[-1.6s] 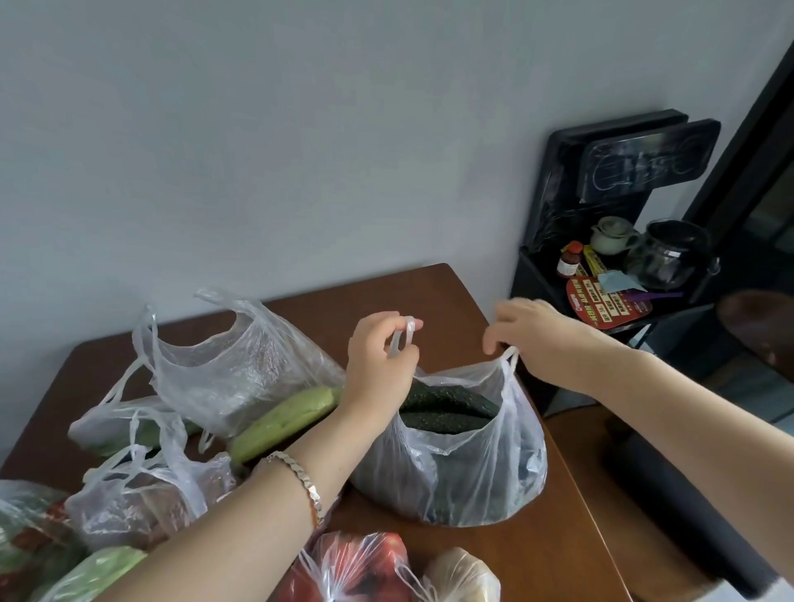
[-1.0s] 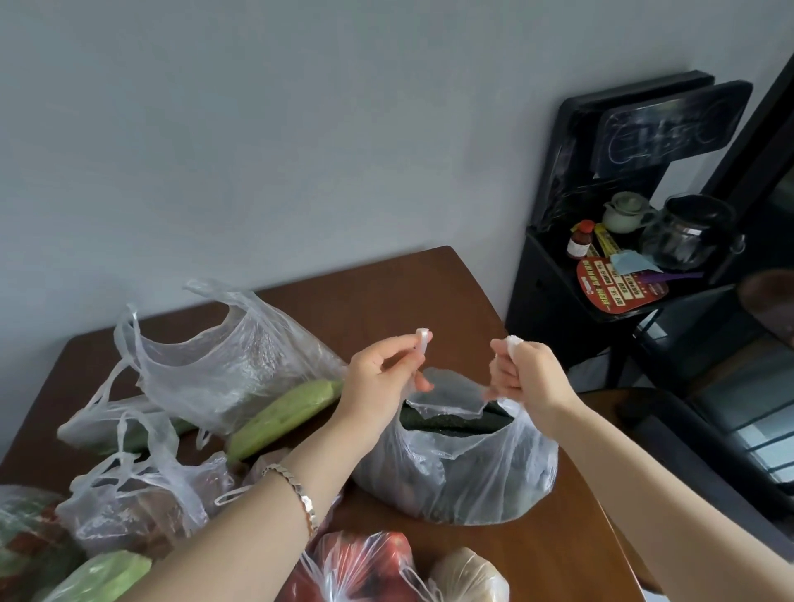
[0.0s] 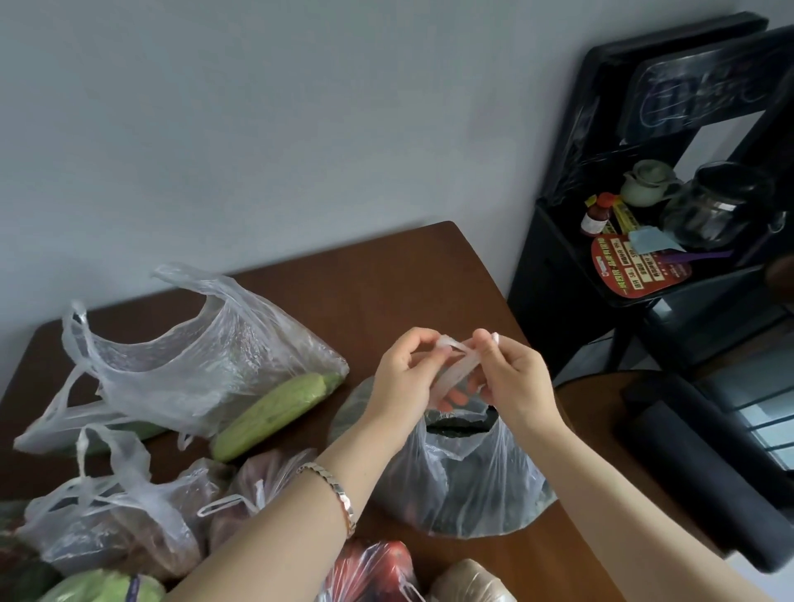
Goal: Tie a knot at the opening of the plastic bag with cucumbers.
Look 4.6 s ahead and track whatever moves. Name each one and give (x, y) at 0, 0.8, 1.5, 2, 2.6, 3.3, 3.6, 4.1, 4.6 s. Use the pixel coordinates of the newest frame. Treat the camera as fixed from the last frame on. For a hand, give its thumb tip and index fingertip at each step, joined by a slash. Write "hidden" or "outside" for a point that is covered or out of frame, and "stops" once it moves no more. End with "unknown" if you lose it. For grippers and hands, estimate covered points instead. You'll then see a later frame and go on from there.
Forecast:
plastic bag of dark green cucumbers: (453, 469) (448, 501) (445, 454) (447, 448) (453, 451) (460, 461) (456, 466) (461, 466) (451, 461)
left hand: (454, 339)/(454, 345) (436, 385)/(430, 394) (354, 394)/(339, 403) (427, 435)/(439, 400) (388, 341)/(420, 364) (455, 400)/(475, 416) (435, 375)/(448, 392) (423, 361)/(438, 341) (432, 410)/(434, 412)
right hand: (476, 329)/(458, 359) (455, 399)/(454, 399) (528, 431)/(556, 461) (451, 431)/(463, 451) (481, 350)/(465, 367) (465, 343)/(454, 355) (446, 419)/(435, 420) (430, 425)/(437, 449) (436, 410)/(426, 427)

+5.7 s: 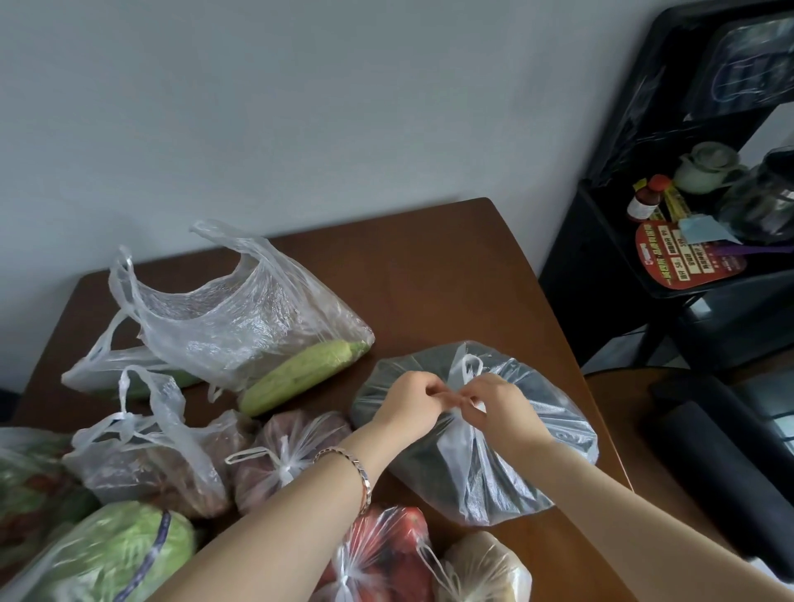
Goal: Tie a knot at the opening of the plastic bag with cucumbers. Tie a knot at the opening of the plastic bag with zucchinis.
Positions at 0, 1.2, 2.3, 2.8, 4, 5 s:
plastic bag of dark green cucumbers: (474, 437) (472, 440) (477, 447) (416, 444) stops
plastic bag of pale green zucchini: (261, 333) (261, 333) (261, 333) (278, 333) (297, 374) (319, 403)
left hand: (462, 392)/(454, 400) (449, 394)/(456, 395) (403, 382)/(414, 388) (155, 309)/(114, 258) (160, 313)/(183, 317) (247, 411)/(220, 432)
right hand: (463, 396)/(457, 396) (461, 420)/(447, 413) (456, 429)/(462, 425) (298, 316)/(302, 324) (267, 274)/(245, 284) (265, 380)/(274, 390)

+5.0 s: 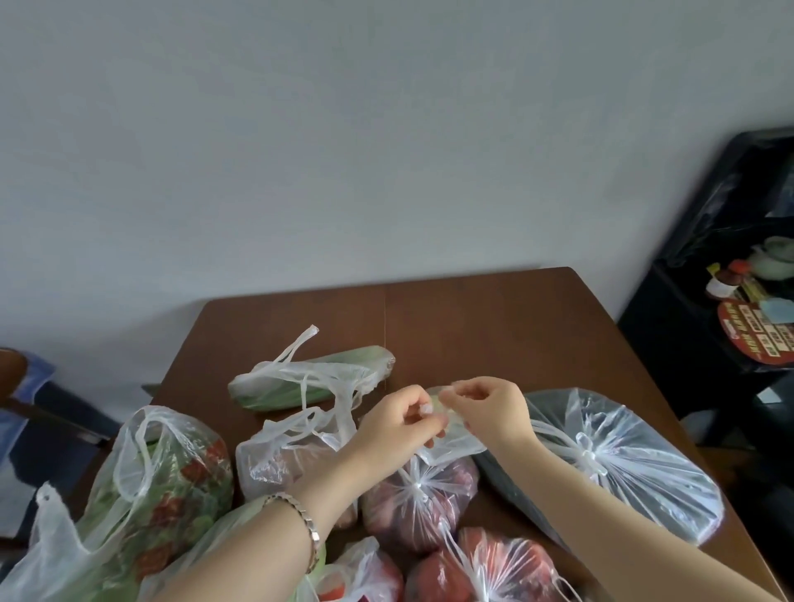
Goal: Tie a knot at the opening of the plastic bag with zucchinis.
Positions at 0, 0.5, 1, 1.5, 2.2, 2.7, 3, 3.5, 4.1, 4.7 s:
plastic bag of pale green zucchini: (449, 428) (428, 437) (427, 423) (425, 419) (417, 407) (423, 410) (422, 406) (426, 408) (420, 406) (407, 411)
left hand: (444, 410)/(428, 423) (415, 406)/(408, 422) (412, 417)/(407, 427) (413, 428)/(416, 433) (360, 344)/(354, 359) (430, 437)/(421, 394) (416, 425)/(414, 384) (377, 418)/(378, 410) (369, 400)/(366, 419) (421, 347)/(413, 378)
right hand: (444, 390)/(449, 399) (433, 434)/(424, 403) (412, 431)/(427, 426) (415, 434)/(408, 431) (494, 366)/(495, 375) (420, 415)/(425, 381) (421, 405)/(422, 381) (476, 430)/(467, 408) (451, 406)/(481, 426) (391, 399)/(395, 413)

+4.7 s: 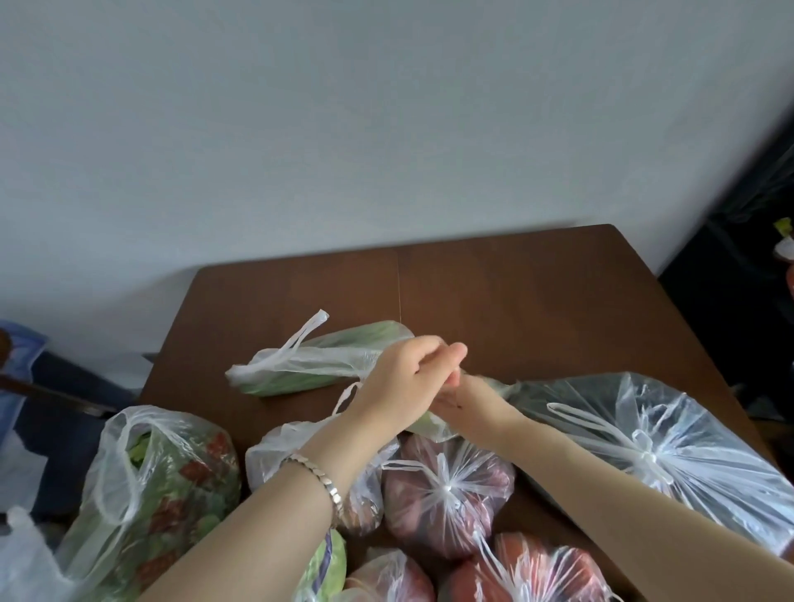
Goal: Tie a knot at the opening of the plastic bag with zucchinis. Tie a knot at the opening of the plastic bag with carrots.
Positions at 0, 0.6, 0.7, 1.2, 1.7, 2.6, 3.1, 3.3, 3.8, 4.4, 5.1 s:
plastic bag of pale green zucchini: (440, 416) (450, 399) (449, 400) (449, 406) (443, 412) (442, 416) (451, 403) (431, 406) stops
plastic bag of carrots: (304, 465) (304, 465) (304, 465) (304, 465) (304, 465) (304, 465) (304, 465) (304, 465) (309, 487) (269, 519) (316, 518)
left hand: (461, 341)/(450, 379) (445, 370)/(445, 366) (449, 370)/(446, 364) (437, 370)/(443, 390) (446, 377)/(444, 399) (436, 384)/(433, 409) (427, 382)/(430, 388) (378, 404)/(382, 359) (235, 401)/(235, 437) (187, 419)/(200, 424) (261, 480)/(284, 454)
right hand: (419, 398)/(424, 413) (456, 351)/(446, 368) (456, 347)/(446, 358) (445, 378)/(453, 357) (447, 392)/(448, 397) (450, 395)/(456, 408) (470, 402)/(472, 416) (438, 415)/(431, 408) (325, 457)/(364, 393) (360, 428)/(372, 451) (320, 440)/(296, 435)

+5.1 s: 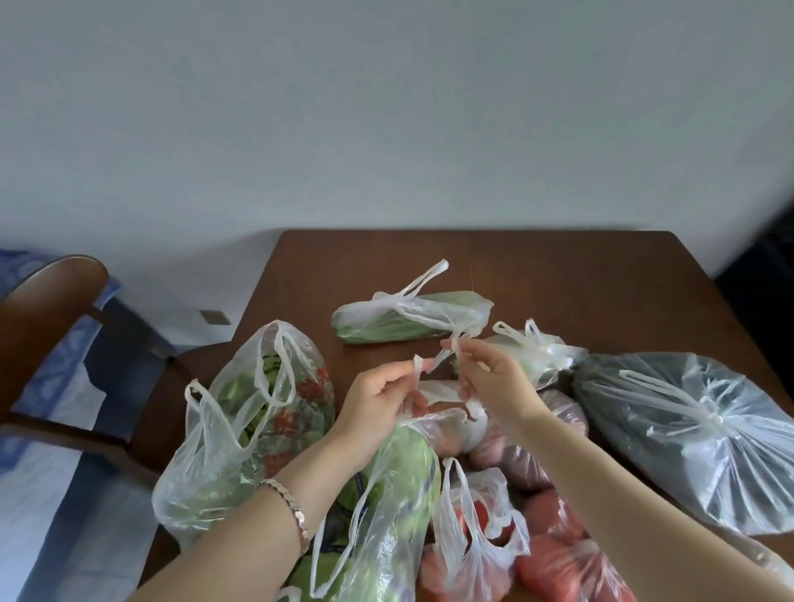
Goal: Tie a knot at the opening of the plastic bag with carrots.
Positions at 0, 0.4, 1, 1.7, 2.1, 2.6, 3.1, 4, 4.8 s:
plastic bag of carrots: (440, 422) (439, 421) (429, 417) (416, 401) (416, 397) (430, 398) (425, 401) (423, 397) (415, 394)
left hand: (418, 374)/(433, 359) (435, 382)/(427, 373) (420, 364)/(405, 373) (405, 354)/(375, 374) (345, 378)/(327, 400) (444, 378)/(450, 373) (431, 366)/(437, 375) (436, 355)/(421, 352) (421, 380)/(423, 381)
right hand: (460, 353)/(440, 347) (424, 383)/(414, 391) (428, 390)/(413, 376) (463, 365)/(465, 379) (510, 399)/(503, 411) (451, 344)/(434, 349) (420, 391)/(415, 404) (414, 379)/(417, 405) (429, 379)/(418, 384)

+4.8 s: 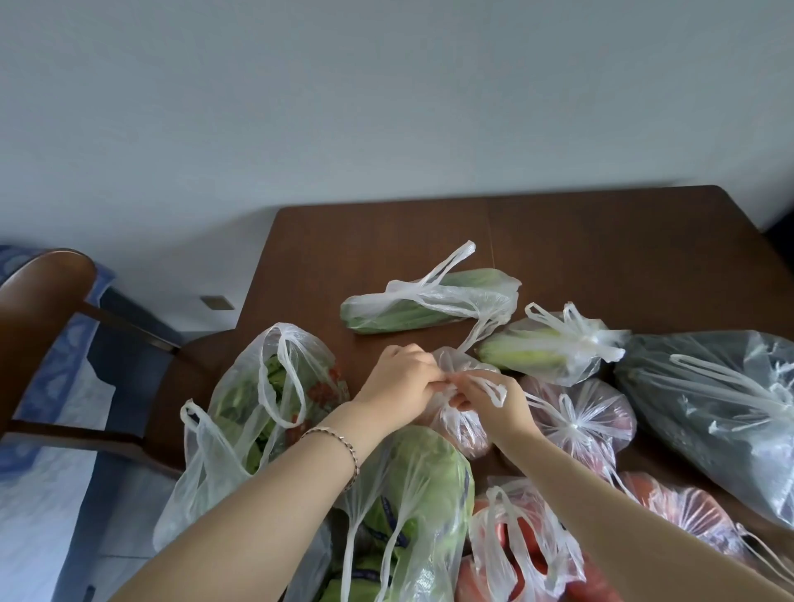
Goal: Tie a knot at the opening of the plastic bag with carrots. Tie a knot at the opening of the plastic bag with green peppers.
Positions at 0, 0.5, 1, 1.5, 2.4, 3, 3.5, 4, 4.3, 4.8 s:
plastic bag of long green peppers: (431, 302) (431, 302) (431, 302) (431, 302) (431, 302) (443, 292) (493, 430) (699, 488) (670, 512) (665, 530)
left hand: (448, 381)/(449, 379) (446, 378)/(438, 394) (447, 388)/(434, 403) (439, 377)/(441, 392) (419, 387)/(424, 407) (417, 267)/(429, 281) (532, 164)/(550, 213) (647, 350)/(680, 399) (705, 461)/(722, 469) (694, 440)/(702, 459)
right hand: (457, 378)/(445, 386) (445, 385)/(457, 363) (443, 397)/(436, 393) (445, 401)/(441, 390) (455, 404)/(464, 426) (486, 310)/(486, 316) (586, 237)/(573, 241) (746, 344)/(736, 366) (670, 433)/(679, 448) (690, 421)/(671, 470)

